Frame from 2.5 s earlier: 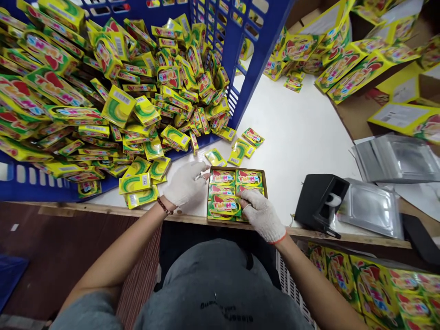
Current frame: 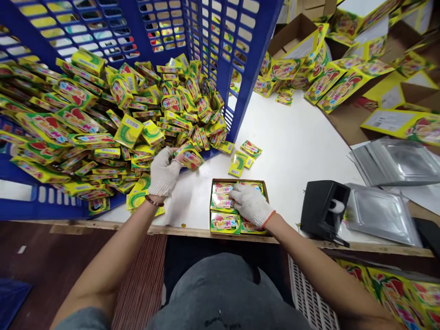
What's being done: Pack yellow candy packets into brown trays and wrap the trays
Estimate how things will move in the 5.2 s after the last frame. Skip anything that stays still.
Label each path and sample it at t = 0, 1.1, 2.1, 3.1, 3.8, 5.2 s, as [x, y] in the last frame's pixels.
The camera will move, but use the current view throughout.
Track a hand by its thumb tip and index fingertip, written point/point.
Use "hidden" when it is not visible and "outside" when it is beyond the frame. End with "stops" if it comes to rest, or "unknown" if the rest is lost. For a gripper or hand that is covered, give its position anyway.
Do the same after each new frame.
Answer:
yellow candy packet: [189, 158] [226, 187] [221, 188] [221, 188] hidden hidden
yellow candy packet: [194, 156] [194, 156] hidden [200, 175] [218, 198] hidden
left hand: [184, 154]/[181, 153] [222, 193]/[226, 184] [194, 158]/[190, 150] [197, 185]/[200, 174] [218, 192]/[213, 204] [213, 179]/[210, 171]
right hand: [231, 202]/[229, 200] [230, 191]/[228, 181] [221, 198]/[221, 181] [227, 221]/[226, 220] [227, 201]/[217, 190] [239, 170]/[227, 168]

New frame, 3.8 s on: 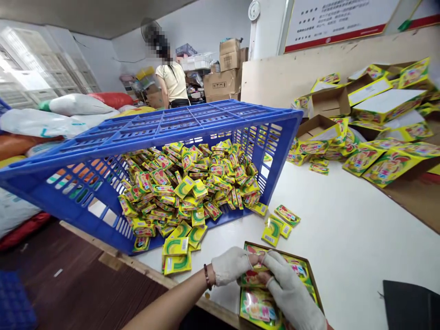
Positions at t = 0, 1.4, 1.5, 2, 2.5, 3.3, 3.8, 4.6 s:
brown tray filled with candy packets: [280, 289] [280, 289] [280, 289] [280, 289] [280, 289] [280, 289] [282, 283] [285, 275]
yellow candy packet: hidden [260, 234] [270, 240] [264, 251] [259, 255] [265, 247] stops
yellow candy packet: [175, 246] [175, 246] [175, 246] [175, 246] [175, 246] [261, 269] [264, 272] hidden
yellow candy packet: [197, 235] [197, 235] [197, 235] [197, 235] [197, 235] [197, 235] [207, 228] [264, 263]
left hand: [256, 253]/[250, 269] [253, 237]/[250, 228] [257, 242]/[259, 235] [260, 254]/[262, 243] [252, 266]/[256, 247] [266, 281]/[258, 270] [212, 238]/[208, 224] [271, 277]/[270, 263]
right hand: [266, 270]/[255, 252] [280, 234]/[266, 229] [281, 230]/[269, 229] [267, 251]/[261, 241] [265, 264]/[265, 244] [270, 266]/[262, 246] [313, 299]/[313, 309] [279, 276]/[270, 258]

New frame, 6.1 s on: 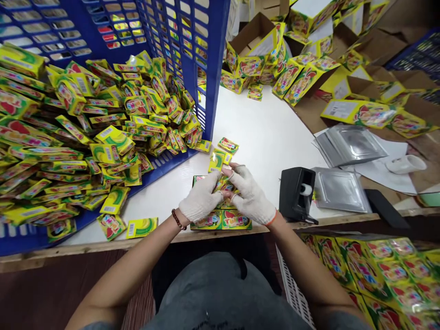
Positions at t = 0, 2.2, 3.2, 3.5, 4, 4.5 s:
clear plastic tray cover: [340, 190] [348, 180] [223, 203] [226, 201] [228, 205] [229, 203]
left hand: [228, 192]/[226, 179] [236, 205]/[237, 185] [247, 194]/[248, 180] [246, 195]/[248, 182] [247, 197]/[249, 181] [251, 204]/[248, 182]
right hand: [229, 191]/[219, 170] [317, 180]/[322, 177] [252, 206]/[252, 211] [252, 219]/[257, 216] [254, 223]/[256, 222] [324, 220]/[320, 224]

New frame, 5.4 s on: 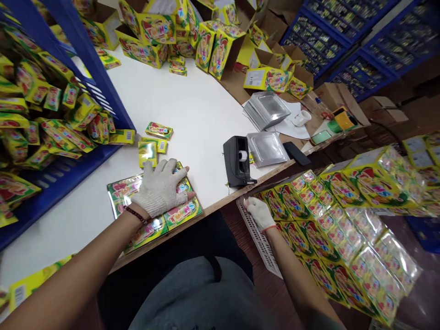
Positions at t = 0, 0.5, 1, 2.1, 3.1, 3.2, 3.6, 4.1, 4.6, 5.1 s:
brown tray filled with candy packets: [155, 207] [159, 207] [159, 204] [167, 178] [170, 181] [170, 180] [170, 180] [176, 176] stops
clear plastic tray cover: [155, 205] [159, 205] [159, 203] [166, 178] [169, 181] [169, 180] [169, 180] [175, 176] stops
left hand: [194, 192]/[187, 169] [193, 192]/[188, 170] [186, 189]/[186, 170] [169, 213]/[172, 213] [168, 214]/[178, 206] [173, 217]/[180, 209] [183, 205]/[185, 203] [158, 207]/[156, 193] [177, 210]/[181, 209] [179, 209]/[181, 209]
right hand: [244, 199]/[249, 206] [192, 186]/[202, 186] [191, 192]/[189, 185] [251, 175]/[251, 181] [181, 209]/[189, 217] [182, 208]/[191, 215] [197, 201]/[198, 198] [201, 165]/[205, 154] [251, 173]/[249, 179] [246, 189]/[247, 194]

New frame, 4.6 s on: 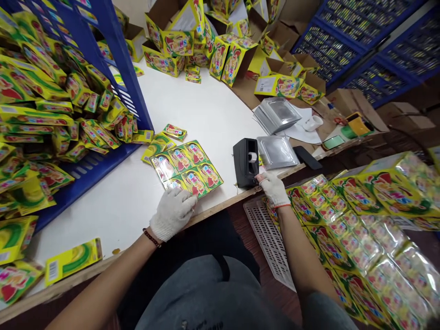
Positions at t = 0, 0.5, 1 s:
right hand: [259, 174]/[257, 179] [254, 188]/[255, 194] [215, 204]/[218, 210]

